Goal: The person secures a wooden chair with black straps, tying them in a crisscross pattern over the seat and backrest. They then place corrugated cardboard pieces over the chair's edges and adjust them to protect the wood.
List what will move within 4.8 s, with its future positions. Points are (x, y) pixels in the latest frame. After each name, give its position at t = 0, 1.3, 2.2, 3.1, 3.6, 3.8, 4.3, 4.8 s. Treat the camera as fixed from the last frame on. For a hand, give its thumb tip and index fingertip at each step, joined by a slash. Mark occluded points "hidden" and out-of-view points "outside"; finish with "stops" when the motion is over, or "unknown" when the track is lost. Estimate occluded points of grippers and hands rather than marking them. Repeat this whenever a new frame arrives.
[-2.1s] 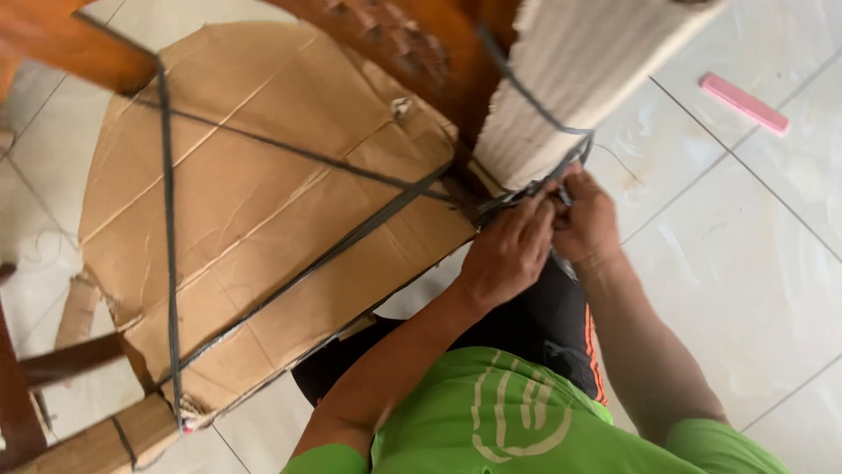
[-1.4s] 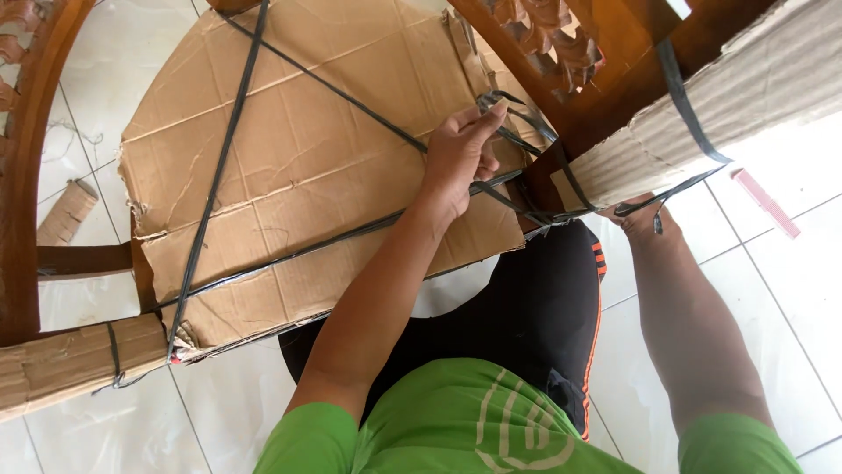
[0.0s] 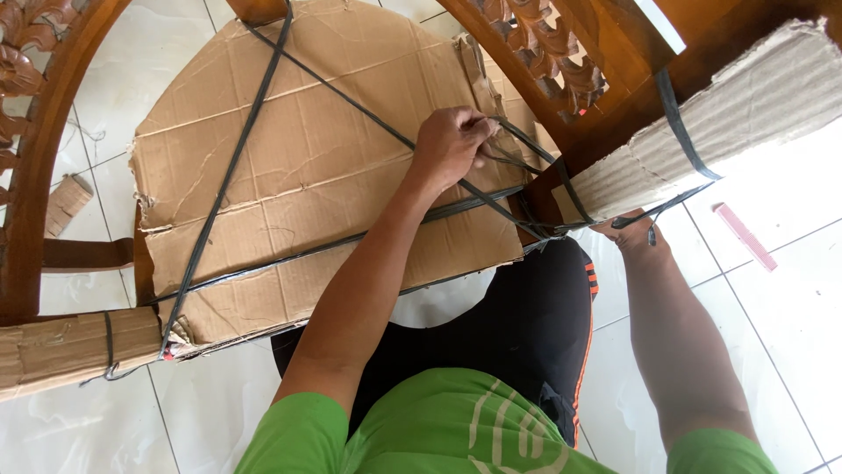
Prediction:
black strap: (510, 138) (313, 126) (270, 127) (282, 110) (292, 113) (294, 111) (300, 120) (281, 103)
left hand: (492, 126)/(495, 126) (261, 115)/(262, 119) (251, 118)/(200, 111) (254, 109)/(267, 131) (264, 116)/(276, 118) (270, 116)/(277, 113) (273, 131)/(271, 114) (251, 110)/(246, 97)
right hand: (597, 185)/(586, 183) (384, 247)/(401, 254) (266, 129)/(266, 126) (278, 144)/(274, 119) (277, 137)/(286, 137) (272, 132)/(282, 135) (309, 96)/(304, 123) (295, 170)/(299, 161)

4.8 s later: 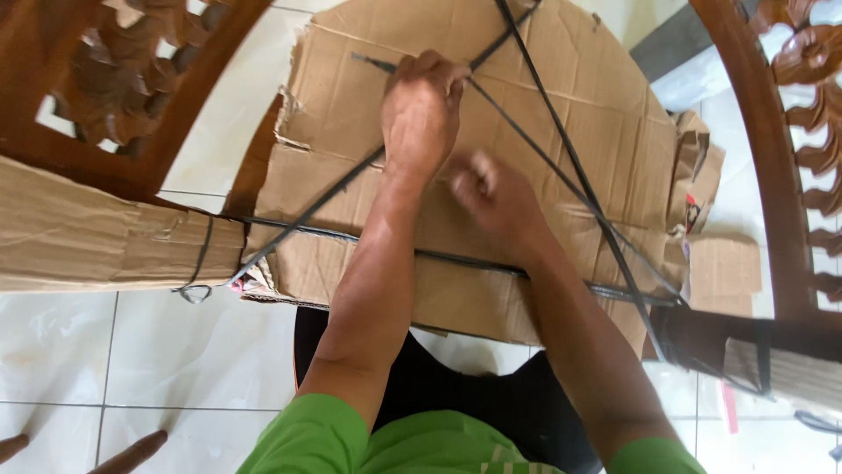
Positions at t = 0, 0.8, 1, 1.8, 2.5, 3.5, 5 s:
black strap: (497, 108) (502, 113) (496, 118) (510, 127) (505, 109) (505, 131) (441, 117)
left hand: (454, 87)/(463, 72) (439, 74)/(439, 73) (443, 81)/(446, 77) (437, 71)/(431, 77) (445, 80)/(438, 82) (427, 85)/(424, 85) (417, 109)/(414, 101)
right hand: (460, 186)/(460, 171) (555, 130)/(555, 140) (543, 148)/(549, 156) (523, 238)/(532, 241) (512, 114)/(510, 91) (447, 113)/(473, 63) (447, 104)/(441, 110)

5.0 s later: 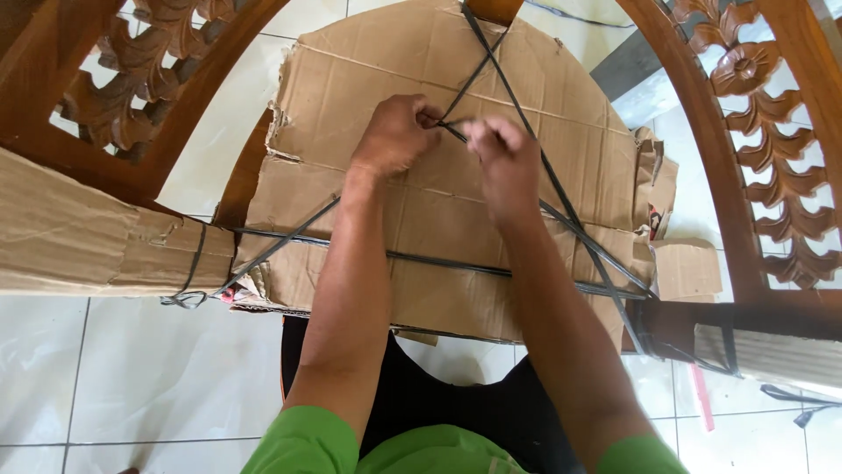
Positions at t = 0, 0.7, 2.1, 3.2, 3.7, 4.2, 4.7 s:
left hand: (440, 128)/(435, 121) (441, 127)/(433, 128) (422, 120)/(429, 109) (427, 129)/(428, 120) (429, 134)/(427, 130) (415, 130)/(392, 136) (421, 149)/(409, 147)
right hand: (474, 123)/(467, 129) (472, 140)/(466, 118) (442, 156)/(456, 158) (476, 139)/(472, 119) (484, 136)/(481, 118) (469, 148)/(470, 131) (464, 172)/(452, 116)

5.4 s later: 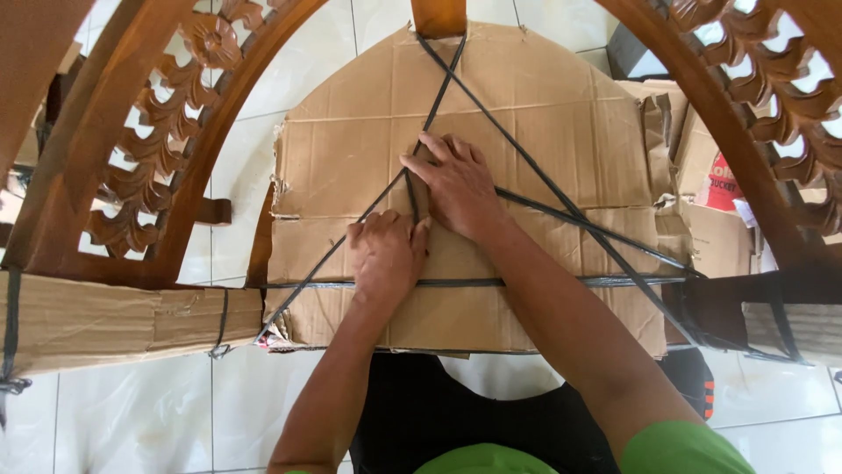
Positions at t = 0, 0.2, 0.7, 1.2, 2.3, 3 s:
black strap: (454, 175) (454, 176) (475, 186) stops
left hand: (430, 226)/(411, 238) (435, 188)/(400, 137) (446, 198)/(418, 158) (453, 252)/(412, 191) (458, 294)/(432, 240) (529, 459)/(452, 407)
right hand: (433, 190)/(408, 161) (424, 189)/(408, 160) (450, 182)/(475, 124) (491, 215)/(512, 165) (552, 246)/(571, 208) (681, 365)/(609, 323)

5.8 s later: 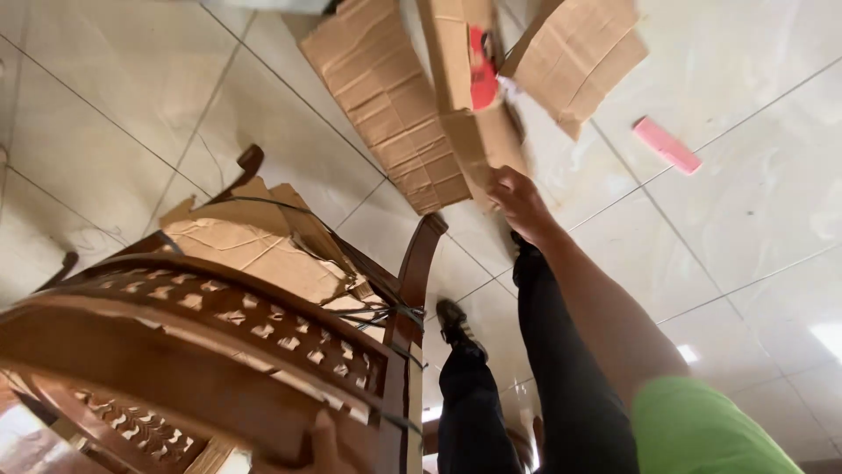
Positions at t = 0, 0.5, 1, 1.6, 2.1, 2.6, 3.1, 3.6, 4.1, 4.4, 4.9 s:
large folded cardboard piece with red print: (474, 86) hidden hidden outside hidden outside hidden outside outside outside outside
left hand: (325, 424)/(278, 433) (297, 394)/(247, 382) outside (116, 411)/(140, 380) (204, 331)/(204, 304) (230, 397)/(198, 320) outside/(143, 379) outside/(143, 390) (225, 392)/(119, 387) (235, 379)/(152, 352) (240, 366)/(212, 335)
right hand: (487, 191)/(487, 189) outside unknown

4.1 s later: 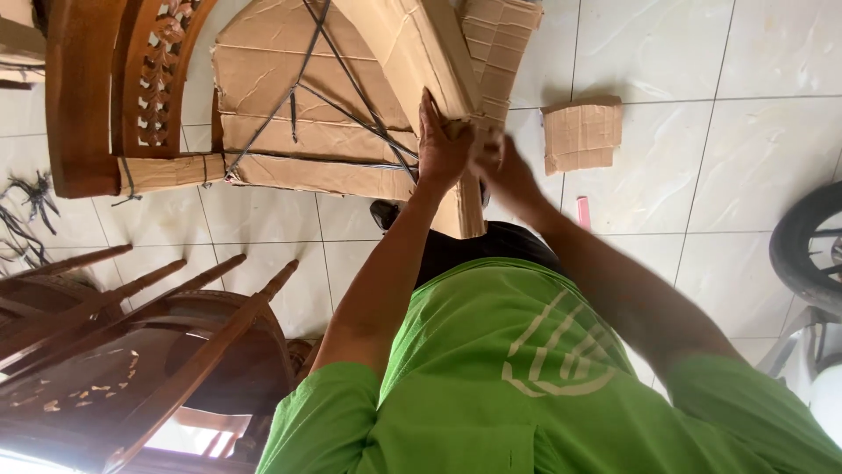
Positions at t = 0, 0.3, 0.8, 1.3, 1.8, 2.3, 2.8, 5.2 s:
large folded cardboard piece with red print: (432, 99) (433, 94) (443, 93) (449, 87) (446, 80) (446, 82) (439, 89) hidden
long creased cardboard strip: (497, 59) (497, 59) (497, 59) (497, 59) (497, 59) (497, 59) (497, 59) (509, 144)
left hand: (468, 131)/(425, 89) (482, 128)/(428, 92) (468, 131)/(478, 106) (462, 220)/(468, 168) (476, 221)/(468, 157) (463, 221)/(463, 162) (486, 195)/(447, 153) unknown
right hand: (471, 161)/(495, 131) (445, 205)/(468, 171) (464, 195)/(473, 180) (497, 148)/(478, 146) (504, 152)/(483, 155) (493, 164)/(491, 157) (489, 181)/(505, 161) (500, 227)/(501, 222)

